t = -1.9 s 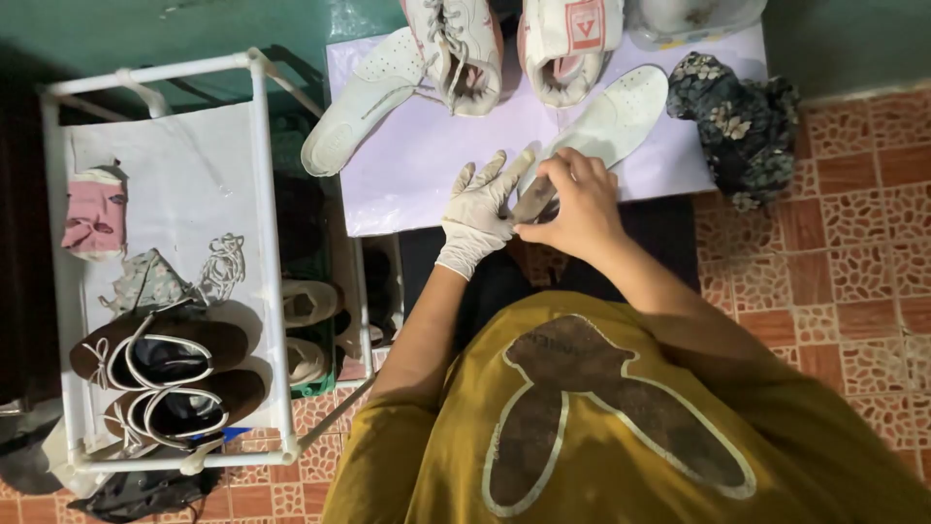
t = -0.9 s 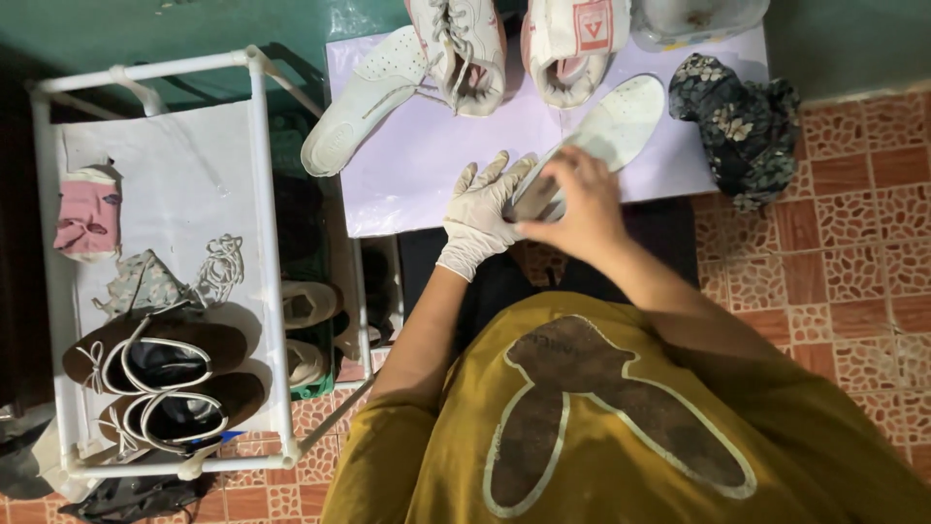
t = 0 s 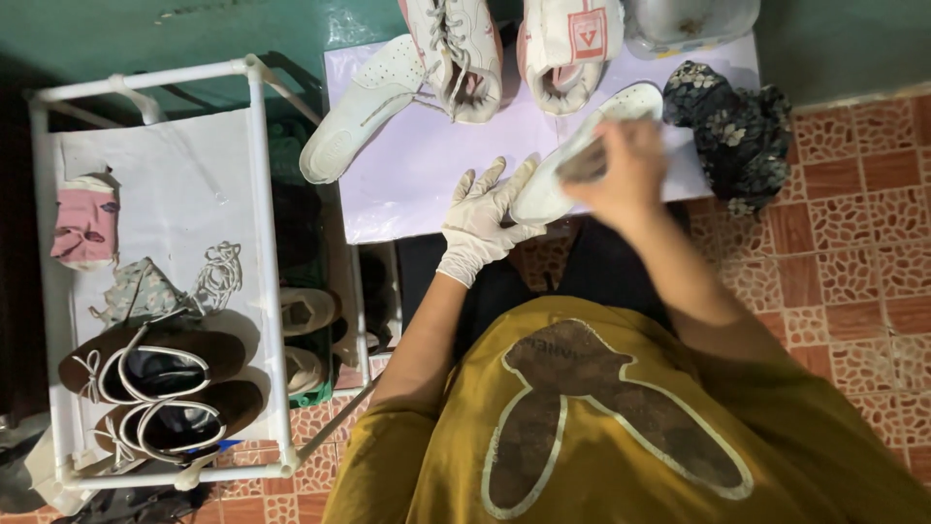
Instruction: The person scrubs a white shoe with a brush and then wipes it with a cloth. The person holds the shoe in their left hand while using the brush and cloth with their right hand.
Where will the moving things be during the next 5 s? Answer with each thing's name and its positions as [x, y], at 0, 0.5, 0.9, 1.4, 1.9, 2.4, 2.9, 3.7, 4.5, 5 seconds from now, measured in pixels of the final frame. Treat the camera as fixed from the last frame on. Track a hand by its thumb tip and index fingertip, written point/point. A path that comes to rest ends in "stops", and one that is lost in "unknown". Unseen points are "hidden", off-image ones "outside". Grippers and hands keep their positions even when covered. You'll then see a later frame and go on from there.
small brown scrub brush: [586, 162] [564, 206] [590, 193] [626, 112] [643, 137] [643, 137] [638, 136] [601, 122] [650, 126] [649, 131]
right hand: [561, 181]/[594, 131] [538, 238]/[561, 176] [566, 220]/[589, 160] [594, 139]/[628, 99] [553, 311]/[548, 303] [574, 234]/[585, 217] [606, 165]/[668, 97] [563, 147]/[610, 94] [609, 143]/[658, 101] [609, 147]/[663, 105]

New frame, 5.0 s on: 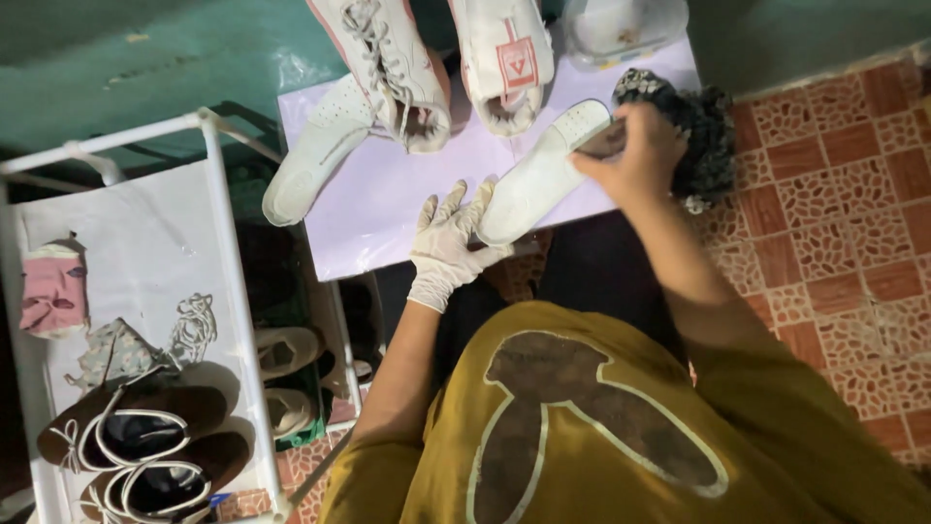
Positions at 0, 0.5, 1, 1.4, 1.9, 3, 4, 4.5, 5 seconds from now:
small brown scrub brush: [604, 141] [562, 193] [597, 159] [601, 165] [604, 154] [552, 171] [578, 185] [588, 153] [579, 134]
right hand: [570, 159]/[614, 116] [529, 226]/[547, 179] [574, 196]/[620, 136] [575, 201]/[605, 143] [577, 175]/[603, 132] [527, 195]/[546, 153] [561, 208]/[575, 168] [563, 167]/[585, 135] [548, 149]/[573, 116]

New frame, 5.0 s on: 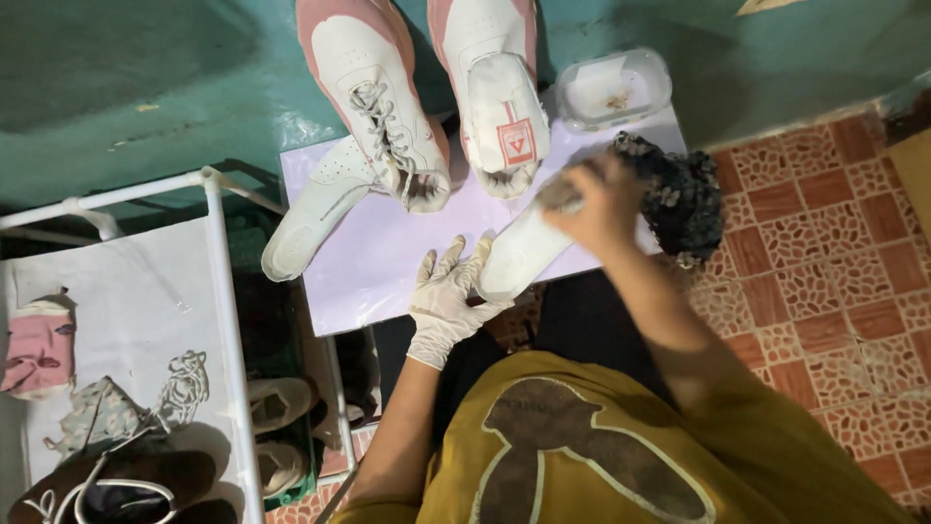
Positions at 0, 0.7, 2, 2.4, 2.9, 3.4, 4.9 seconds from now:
white shoe insole: [535, 234] [544, 231] [542, 231] [539, 235] [540, 230] [547, 218] [550, 216]
small brown scrub brush: [566, 191] [590, 192] [563, 246] [581, 230] [560, 243] [507, 269] [545, 262]
right hand: [537, 203]/[559, 173] [562, 208]/[591, 182] [542, 271]/[557, 232] [563, 252]/[579, 218] [535, 264]/[552, 227] [489, 294]/[502, 252] [528, 288]/[541, 249]

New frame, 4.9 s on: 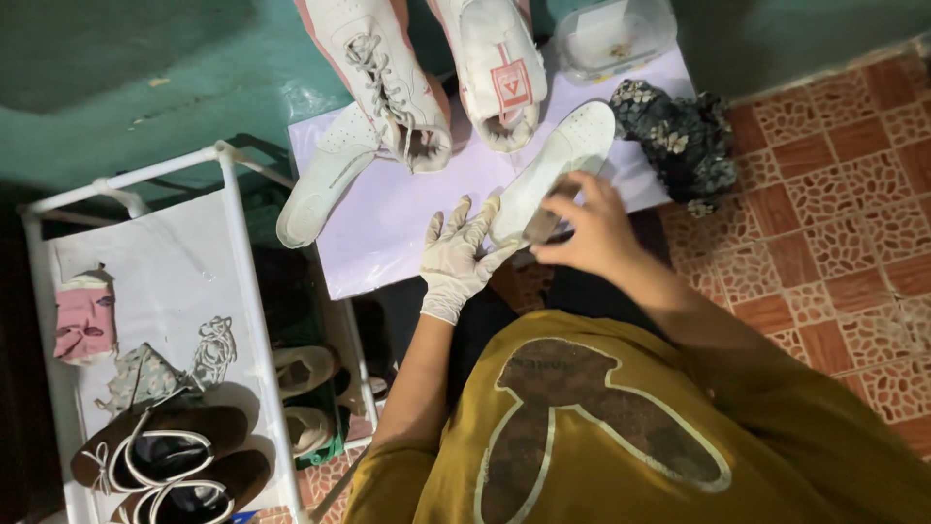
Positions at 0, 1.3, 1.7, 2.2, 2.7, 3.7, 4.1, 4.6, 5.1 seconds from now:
white shoe insole: [551, 170] [557, 175] [514, 197] [428, 245] [369, 255] [343, 274] [384, 272] [531, 210] [536, 199]
small brown scrub brush: [548, 218] [760, 166] [782, 162] [661, 111] [523, 222] [465, 263] [576, 168] [644, 104] [576, 168]
dark floral cloth: [676, 141] [676, 141] [676, 141] [646, 139] [561, 202] [546, 222] [657, 171] [702, 138] [682, 141]
left hand: [513, 255]/[494, 199] [536, 237]/[503, 170] [488, 260]/[459, 221] [410, 316]/[369, 274] [387, 337]/[313, 299] [350, 356]/[278, 327] [376, 348]/[321, 306] [503, 269]/[477, 217] [525, 247]/[500, 183]
right hand: [533, 247]/[544, 205] [770, 175]/[772, 163] [795, 169]/[809, 161] [670, 125]/[673, 82] [533, 259]/[529, 196] [464, 303]/[458, 243] [567, 200]/[579, 135] [657, 120]/[661, 77] [556, 194]/[575, 154]

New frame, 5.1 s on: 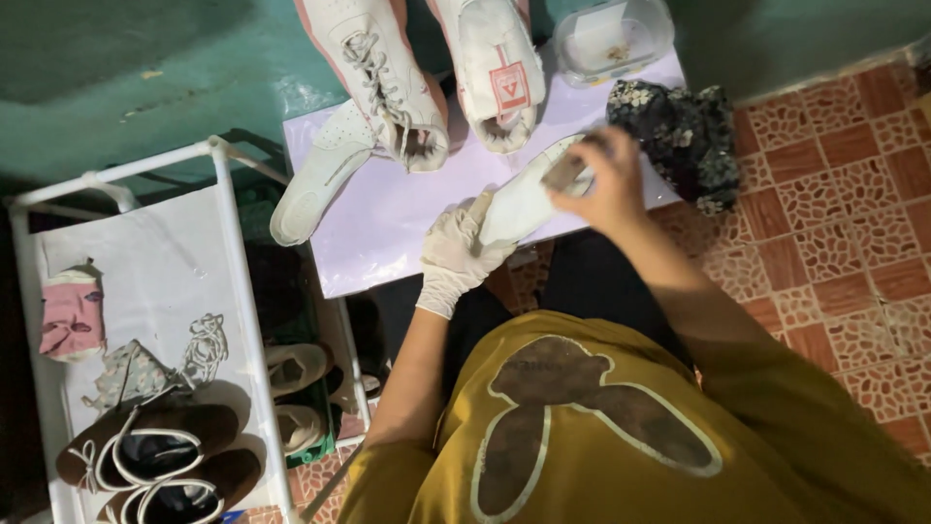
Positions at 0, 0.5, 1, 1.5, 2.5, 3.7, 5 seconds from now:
white shoe insole: [529, 196] [533, 192] [539, 195] [538, 189] [538, 190] [532, 191] [431, 265]
small brown scrub brush: [570, 166] [534, 183] [570, 152] [531, 184] [521, 197] [566, 206] [503, 242]
dark floral cloth: [681, 140] [681, 140] [681, 140] [681, 140] [681, 140] [681, 140] [560, 204]
left hand: [518, 244]/[494, 180] [516, 251]/[493, 183] [513, 255]/[491, 182] [516, 253]/[493, 182] [516, 253]/[491, 183] [512, 252]/[486, 182] [416, 343]/[372, 276]
right hand: [550, 192]/[569, 152] [507, 206]/[525, 169] [546, 172]/[573, 140] [506, 213]/[523, 174] [502, 220]/[510, 186] [549, 236]/[561, 187] [493, 276]/[486, 221]

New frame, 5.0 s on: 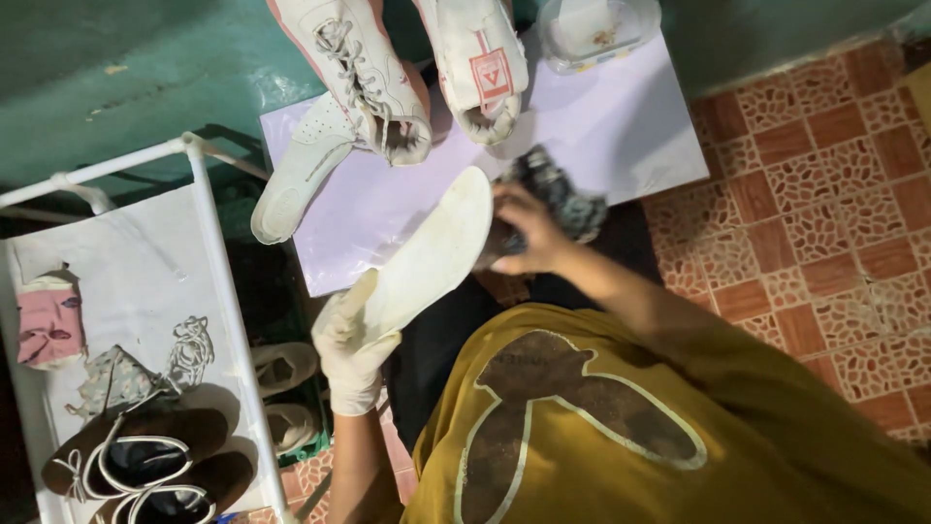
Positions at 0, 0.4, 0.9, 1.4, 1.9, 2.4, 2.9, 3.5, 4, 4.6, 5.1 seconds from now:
white shoe insole: [426, 262] [378, 249] [448, 243] [523, 192] [531, 190] [538, 182] [543, 183] [543, 179] [540, 179] [540, 174] [540, 169]
small brown scrub brush: [498, 237] [447, 270] [596, 118] [626, 104] [586, 134] [521, 180] [515, 191] [514, 193] [523, 186] [530, 175] [534, 205]
dark floral cloth: [553, 196] [518, 218] [599, 145] [545, 148] stops
left hand: [413, 340]/[368, 275] [380, 342]/[326, 284] [429, 309]/[393, 257] [508, 245]/[477, 182] [510, 258]/[485, 172] [511, 255]/[457, 165] [508, 259]/[449, 168] [509, 257]/[450, 166] [509, 259]/[452, 168] [517, 252]/[461, 162] [522, 254]/[494, 173]
right hand: [488, 271]/[480, 217] [449, 304]/[438, 247] [598, 135]/[605, 90] [665, 103]/[658, 77] [573, 149]/[604, 103] [504, 202]/[527, 154] [496, 216]/[513, 159] [499, 221]/[515, 162] [505, 212]/[521, 172] [508, 199]/[525, 161] [510, 231]/[523, 195]

